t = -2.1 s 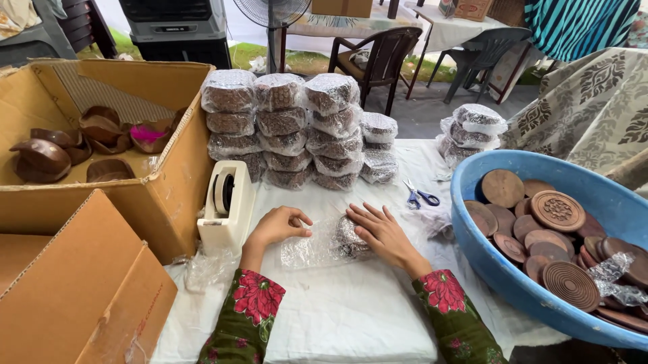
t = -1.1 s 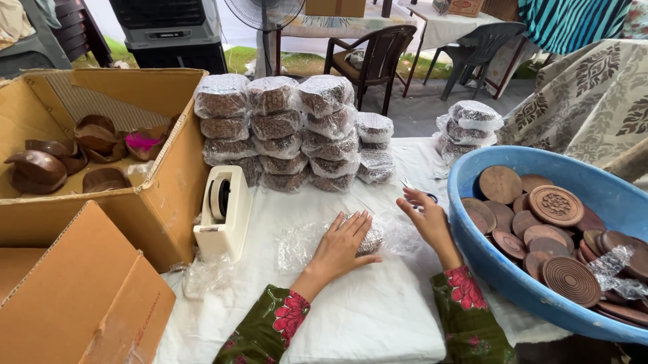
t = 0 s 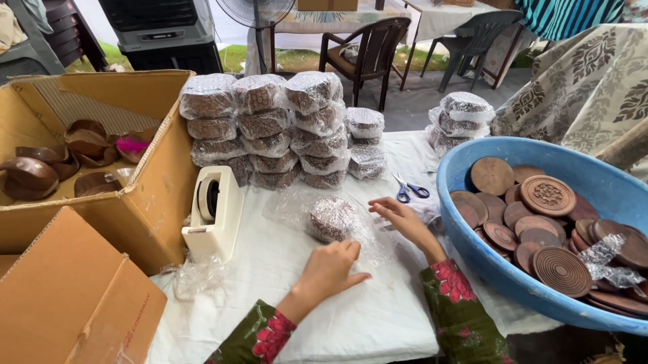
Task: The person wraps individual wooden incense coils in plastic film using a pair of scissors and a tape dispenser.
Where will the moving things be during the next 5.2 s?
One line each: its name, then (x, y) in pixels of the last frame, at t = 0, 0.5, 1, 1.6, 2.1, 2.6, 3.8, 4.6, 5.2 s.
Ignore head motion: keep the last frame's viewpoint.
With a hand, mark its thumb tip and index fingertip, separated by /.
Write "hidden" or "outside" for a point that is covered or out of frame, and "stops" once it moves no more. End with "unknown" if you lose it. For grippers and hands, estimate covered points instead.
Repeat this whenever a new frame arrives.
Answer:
left hand: (369, 277)/(352, 257) (336, 265)/(328, 262) (379, 297)/(381, 270) (337, 277)/(337, 277) (349, 281)/(348, 282) (336, 269)/(340, 264) (370, 308)/(374, 274) (380, 305)/(371, 251) (329, 256)/(346, 225)
right hand: (378, 206)/(371, 205) (366, 227)/(360, 216) (377, 255)/(376, 224) (379, 273)/(371, 253) (378, 249)/(378, 244) (388, 278)/(377, 267) (382, 245)/(385, 212) (376, 244)/(381, 218) (389, 203)/(388, 190)

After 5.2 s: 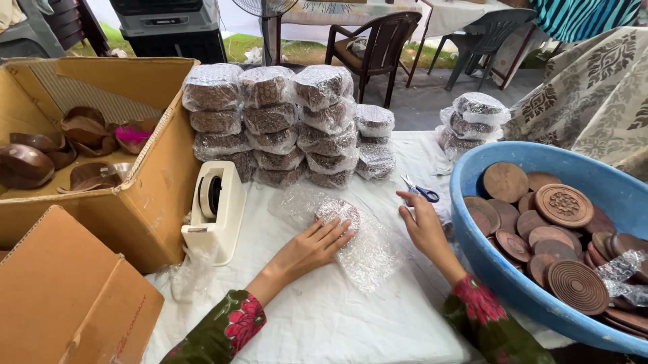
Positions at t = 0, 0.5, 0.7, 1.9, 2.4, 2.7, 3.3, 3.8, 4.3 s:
bubble-wrapped round wooden stack: (337, 218) (328, 214) (323, 229) stops
clear bubble wrap sheet: (355, 243) (331, 243) (330, 246) (331, 242) (329, 245) (320, 250) (339, 250) (336, 255) (334, 245)
blue-handled scissors: (417, 190) (411, 192) (409, 185) (415, 193) (411, 190) (401, 195) (411, 198) (405, 223) (394, 246)
left hand: (334, 260)/(352, 230) (304, 231)/(331, 229) (308, 242)/(291, 217) (337, 278)/(344, 269) (334, 281)/(340, 279) (327, 288)/(333, 287) (346, 284)/(342, 265) (362, 321)/(365, 287) (350, 234)/(344, 232)
right hand: (398, 208)/(397, 194) (410, 210)/(417, 195) (401, 199)/(412, 191) (360, 259)/(364, 236) (413, 210)/(413, 192) (412, 208)/(413, 203) (409, 207)/(424, 198) (409, 231)/(423, 218) (380, 281)/(378, 262)

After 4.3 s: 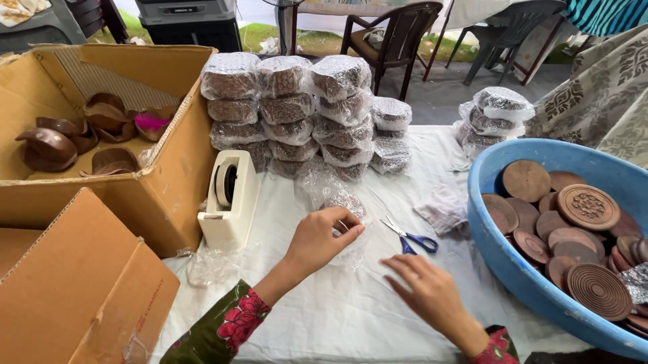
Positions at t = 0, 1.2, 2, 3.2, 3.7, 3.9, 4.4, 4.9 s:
clear bubble wrap sheet: (345, 239) (345, 250) (345, 250) (356, 253) (355, 254) (358, 249) (360, 247) (355, 240)
left hand: (361, 228)/(356, 226) (353, 310)/(351, 267) (349, 313)/(350, 285) (349, 274)/(360, 234) (354, 284)/(346, 282) (353, 275)/(348, 272) (352, 262)/(347, 256) (338, 258)/(338, 240)
right hand: (390, 275)/(388, 256) (387, 295)/(380, 283) (368, 289)/(361, 270) (395, 303)/(378, 281) (395, 285)/(386, 277) (393, 278)/(385, 268) (380, 268)/(372, 253) (367, 254)/(366, 246)

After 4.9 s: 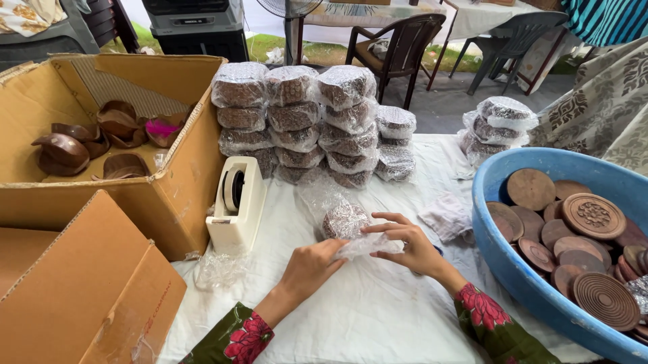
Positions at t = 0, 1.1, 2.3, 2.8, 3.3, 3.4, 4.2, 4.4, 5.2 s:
bubble-wrapped round wooden stack: (346, 223) (345, 226) (352, 226) (353, 223) (348, 221) (350, 221) (360, 239) (366, 247) (362, 248)
clear bubble wrap sheet: (362, 243) (341, 219) (344, 214) (342, 208) (333, 199) (334, 198) (351, 222) (353, 225) (355, 238)
left hand: (345, 261)/(346, 243) (336, 234)/(327, 213) (351, 264)/(356, 218) (354, 241)/(353, 212) (355, 233)/(355, 208) (353, 228)/(355, 206) (350, 234)/(359, 219) (356, 246)/(366, 230) (354, 247)/(365, 232)
right hand: (375, 257)/(374, 249) (356, 222)/(367, 227) (358, 211)/(359, 198) (358, 208)/(355, 199) (353, 199)/(349, 184) (355, 197)/(351, 184) (368, 222)/(360, 211) (374, 234)/(368, 222) (342, 207)/(332, 214)

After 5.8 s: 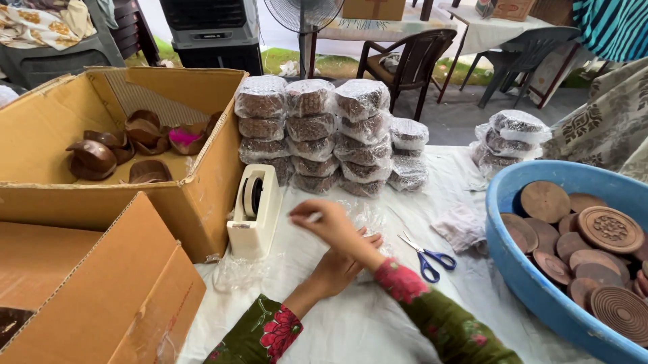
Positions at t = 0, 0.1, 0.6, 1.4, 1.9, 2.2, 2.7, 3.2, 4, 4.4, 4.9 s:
left hand: (369, 260)/(379, 242) (370, 266)/(381, 242) (366, 256)/(377, 242) (366, 259)/(378, 244) (366, 255)/(377, 242) (367, 257)/(378, 243) (367, 257)/(377, 242) (367, 257)/(377, 242) (364, 261)/(374, 239) (370, 258)/(366, 226) (362, 250)/(356, 221)
right hand: (293, 221)/(293, 215) (270, 223)/(270, 217) (244, 206)/(231, 218) (242, 197)/(234, 200) (240, 226)/(232, 221) (235, 243)/(229, 231) (232, 247)/(244, 246) (236, 246)/(236, 240) (318, 241)/(318, 235) (372, 231)/(369, 230) (367, 231)/(364, 231)

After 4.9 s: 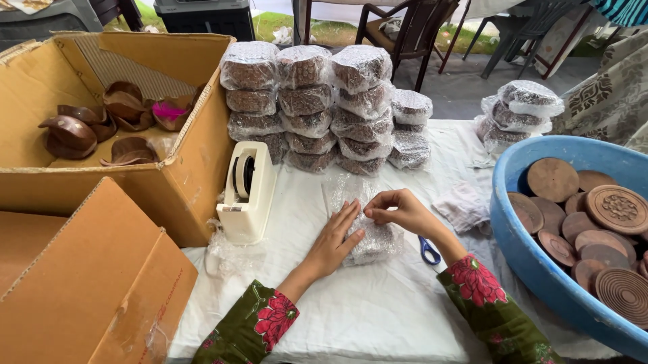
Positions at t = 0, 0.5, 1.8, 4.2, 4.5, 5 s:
left hand: (364, 232)/(356, 202) (363, 232)/(356, 202) (362, 234)/(360, 216) (365, 236)/(363, 209) (365, 235)/(362, 203) (336, 203)/(325, 194)
right hand: (369, 213)/(365, 212) (365, 220)/(363, 213) (284, 244)/(286, 219) outside/(430, 352) (378, 217)/(372, 206) (403, 191)/(395, 190)

